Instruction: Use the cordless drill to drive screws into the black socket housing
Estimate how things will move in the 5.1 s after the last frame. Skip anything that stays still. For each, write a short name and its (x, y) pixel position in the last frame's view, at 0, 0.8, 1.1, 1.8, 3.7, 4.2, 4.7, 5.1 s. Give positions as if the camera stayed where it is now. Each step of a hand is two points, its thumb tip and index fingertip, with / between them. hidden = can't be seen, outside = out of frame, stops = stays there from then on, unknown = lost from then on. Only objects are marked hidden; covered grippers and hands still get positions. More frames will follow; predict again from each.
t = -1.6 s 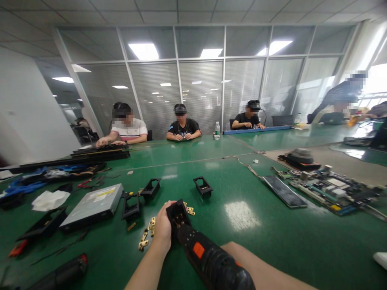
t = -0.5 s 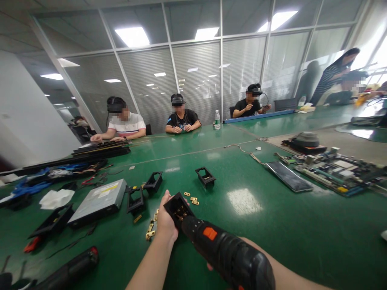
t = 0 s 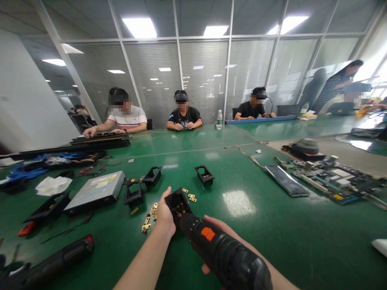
black and orange cordless drill: (225, 251) (226, 253) (226, 251) (223, 261) (220, 260) stops
left hand: (181, 184)/(187, 191) (185, 188)/(190, 190) stops
right hand: (215, 278)/(207, 215) (235, 285)/(217, 214) (230, 281)/(212, 216) (222, 266)/(210, 238) (222, 271)/(212, 246) outside/(211, 216) outside/(209, 217) (227, 289)/(210, 215)

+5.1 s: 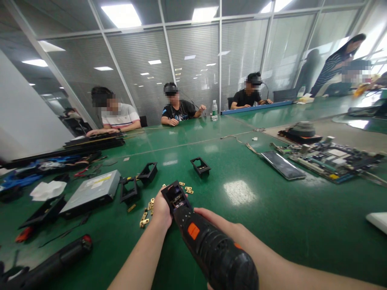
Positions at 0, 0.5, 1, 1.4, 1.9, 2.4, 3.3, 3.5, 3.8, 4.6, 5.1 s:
black and orange cordless drill: (212, 249) (206, 241) (208, 243) (211, 243) (214, 243) (210, 251) (211, 251) (215, 252) (222, 244) (213, 264) (206, 269)
left hand: (180, 184)/(185, 183) (179, 183)/(184, 182) (179, 184)/(184, 183) (178, 183)/(183, 182) (178, 183)/(184, 183) (179, 183)/(185, 183) (178, 184)/(186, 184) (178, 184)/(186, 184) (176, 183)/(182, 185) (172, 180)/(178, 182) (173, 180)/(178, 181)
right hand: (219, 277)/(202, 206) (218, 259)/(198, 208) (219, 263)/(198, 208) (219, 268)/(199, 207) (216, 276)/(208, 243) (217, 276)/(202, 247) (209, 264)/(204, 248) (210, 259)/(204, 243) (214, 255)/(204, 234) (217, 282)/(215, 270) (225, 274)/(217, 272)

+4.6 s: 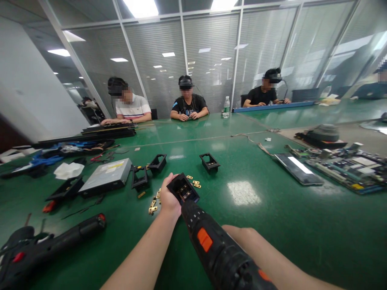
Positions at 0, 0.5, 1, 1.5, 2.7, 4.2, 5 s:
black and orange cordless drill: (221, 254) (214, 258) (211, 256) (210, 256) (212, 255) (211, 255) (220, 248)
right hand: (225, 271)/(223, 259) (232, 265)/(225, 262) (230, 269)/(225, 264) (231, 271)/(224, 263) (229, 270)/(225, 263) (230, 272)/(224, 262) (229, 282)/(225, 262)

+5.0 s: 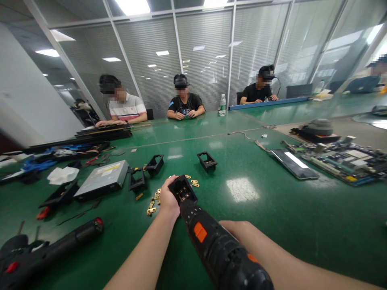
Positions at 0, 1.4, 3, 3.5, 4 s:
black and orange cordless drill: (219, 247) (224, 241) (230, 256) stops
black socket housing with brass terminals: (183, 190) (182, 189) (164, 189) (170, 189) (172, 189)
left hand: (184, 172)/(189, 174) (186, 174)/(193, 175) (160, 169)/(171, 169) (165, 167)/(176, 169) (166, 167)/(176, 169)
right hand: (228, 281)/(223, 261) outside/(234, 261) (221, 277)/(228, 265) unknown

